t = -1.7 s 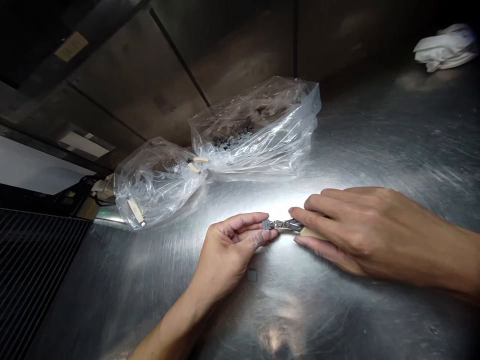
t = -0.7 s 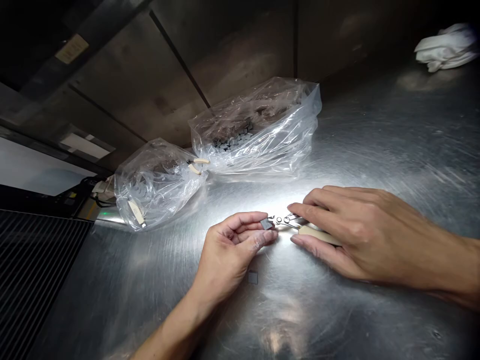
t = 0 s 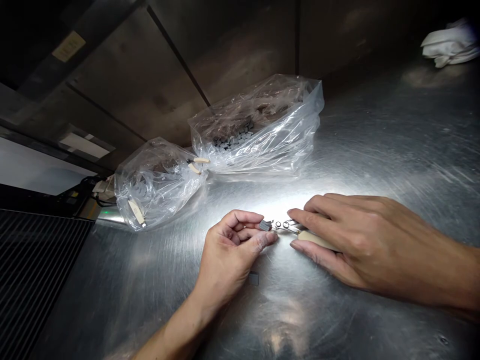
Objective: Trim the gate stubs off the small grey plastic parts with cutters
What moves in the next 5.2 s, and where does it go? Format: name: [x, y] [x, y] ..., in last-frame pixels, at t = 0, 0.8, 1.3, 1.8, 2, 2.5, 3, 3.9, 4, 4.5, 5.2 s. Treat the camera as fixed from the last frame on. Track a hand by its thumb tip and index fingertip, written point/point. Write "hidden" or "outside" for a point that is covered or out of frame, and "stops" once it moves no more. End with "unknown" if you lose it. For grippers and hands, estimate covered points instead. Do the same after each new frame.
cutters with cream handles: [300, 231] [298, 232] [297, 232] [298, 232] [298, 233] [298, 232] [297, 233] [302, 210] [302, 210] [300, 214] [301, 216]
left hand: [280, 230]/[262, 222] [281, 231]/[260, 225] [281, 231]/[261, 225] [281, 231]/[262, 226] [281, 230]/[262, 226] [280, 232]/[262, 226] [280, 232]/[261, 226] [259, 213]/[260, 230] [253, 213]/[254, 231] [237, 183]/[239, 182] [255, 224]/[257, 213]
right hand: [300, 237]/[294, 222] [297, 240]/[290, 222] [298, 242]/[289, 222] [298, 241]/[288, 221] [297, 241]/[289, 223] [297, 244]/[291, 227] [296, 243]/[293, 229] [303, 212]/[298, 202] [303, 213]/[299, 207] [300, 219]/[298, 216] [302, 220]/[298, 214]

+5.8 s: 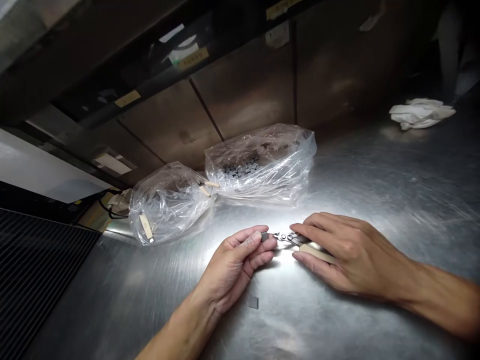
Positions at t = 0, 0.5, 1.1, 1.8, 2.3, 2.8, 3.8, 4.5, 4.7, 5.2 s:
small grey plastic part: [265, 237] [269, 240] [271, 241] [272, 242] [272, 239] [272, 239] [272, 240] [273, 240] [273, 241] [275, 244]
left hand: [262, 235]/[266, 230] [273, 241]/[273, 232] [279, 241]/[273, 239] [281, 242]/[275, 240] [280, 241]/[273, 234] [282, 245]/[273, 234] [283, 246]/[275, 236] [284, 246]/[276, 234] [285, 248]/[277, 236] [284, 251]/[277, 237]
right hand: [299, 248]/[291, 230] [298, 249]/[291, 231] [299, 250]/[294, 235] [302, 253]/[296, 240] [302, 247]/[296, 234] [297, 251]/[291, 235] [299, 253]/[293, 243] [298, 255]/[296, 247] [299, 257]/[298, 248] [301, 258]/[301, 250]

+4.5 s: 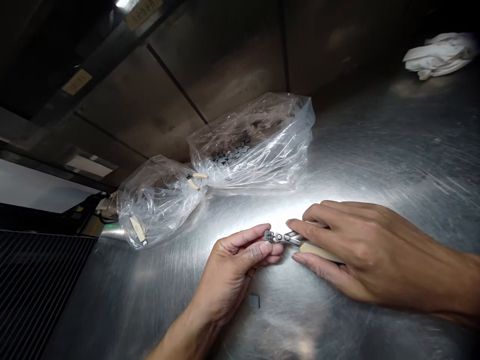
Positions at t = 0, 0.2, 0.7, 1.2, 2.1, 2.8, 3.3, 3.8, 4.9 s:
cutters with cream handles: [300, 243] [301, 244] [304, 245] [307, 248] [309, 237] [309, 246] [308, 232] [307, 245] [311, 249]
small grey plastic part: [268, 236] [269, 236] [271, 240] [274, 243] [273, 243] [270, 240] [264, 238] [268, 240] [275, 246]
left hand: [282, 242]/[272, 227] [283, 244]/[273, 228] [282, 246]/[274, 229] [284, 248]/[276, 233] [286, 249]/[275, 234] [284, 247]/[270, 233] [277, 244]/[267, 231] [279, 243]/[272, 234] [285, 250]/[281, 237]
right hand: [300, 249]/[297, 238] [301, 252]/[299, 239] [303, 252]/[303, 241] [308, 256]/[311, 246] [310, 247]/[309, 238] [310, 254]/[303, 240] [309, 241]/[302, 225] [308, 250]/[303, 239] [312, 257]/[309, 242]

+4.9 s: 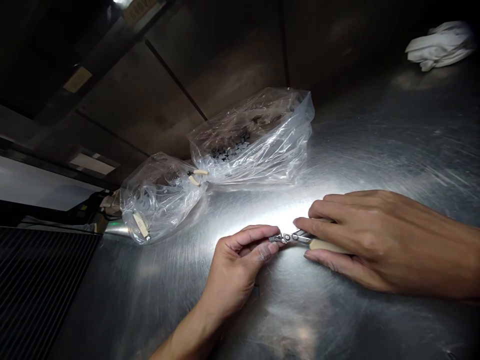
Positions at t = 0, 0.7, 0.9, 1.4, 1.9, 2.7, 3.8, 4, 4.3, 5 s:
cutters with cream handles: [309, 241] [308, 234] [306, 230] [302, 232] [302, 234] [299, 233] [299, 234] [300, 234] [306, 217] [305, 222]
small grey plastic part: [274, 239] [269, 234] [258, 227] [262, 229] [268, 231] [268, 231] [268, 231] [268, 232] [265, 228] hidden
left hand: [284, 242]/[280, 230] [276, 232]/[273, 233] [266, 225]/[262, 221] [273, 230]/[269, 221] [275, 229]/[274, 224] [276, 230]/[274, 223] [275, 230]/[274, 224] [276, 231]/[273, 225] [271, 228]/[266, 225] [234, 184]/[229, 165]
right hand: [310, 249]/[307, 235] [307, 242]/[296, 226] [305, 237]/[292, 220] [302, 240]/[291, 219] [302, 239]/[294, 221] [303, 239]/[292, 221] [303, 240]/[294, 225] [303, 244]/[295, 229] [304, 225]/[298, 209] [304, 225]/[306, 217]

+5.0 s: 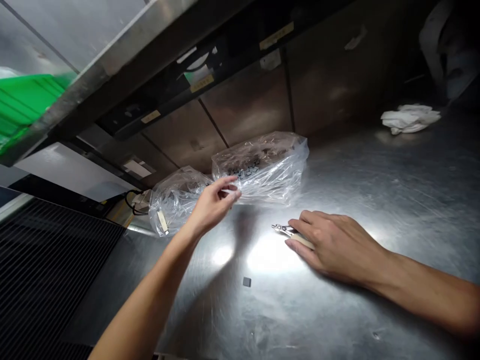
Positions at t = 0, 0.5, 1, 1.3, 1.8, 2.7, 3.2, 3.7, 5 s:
cutters with cream handles: [293, 234] [292, 237] [290, 234] [288, 239] [284, 245] stops
small grey plastic part: [247, 282] [251, 281] [261, 238] stops
left hand: [244, 197]/[241, 183] [252, 281]/[258, 281] [265, 237]/[263, 232] [265, 237]/[264, 233] [267, 242]/[265, 234] [264, 237]/[263, 231] stops
right hand: [291, 236]/[295, 231] [290, 241]/[290, 228] [287, 238]/[283, 222] [286, 242]/[282, 228] [285, 247]/[280, 233] [285, 243]/[281, 230] [282, 245]/[280, 233] [283, 245]/[279, 235] [286, 245]/[288, 240]

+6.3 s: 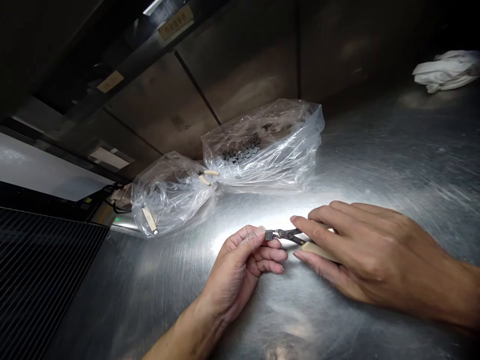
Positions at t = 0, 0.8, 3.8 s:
left hand: [274, 231]/[267, 241] [275, 232]/[278, 234] unknown

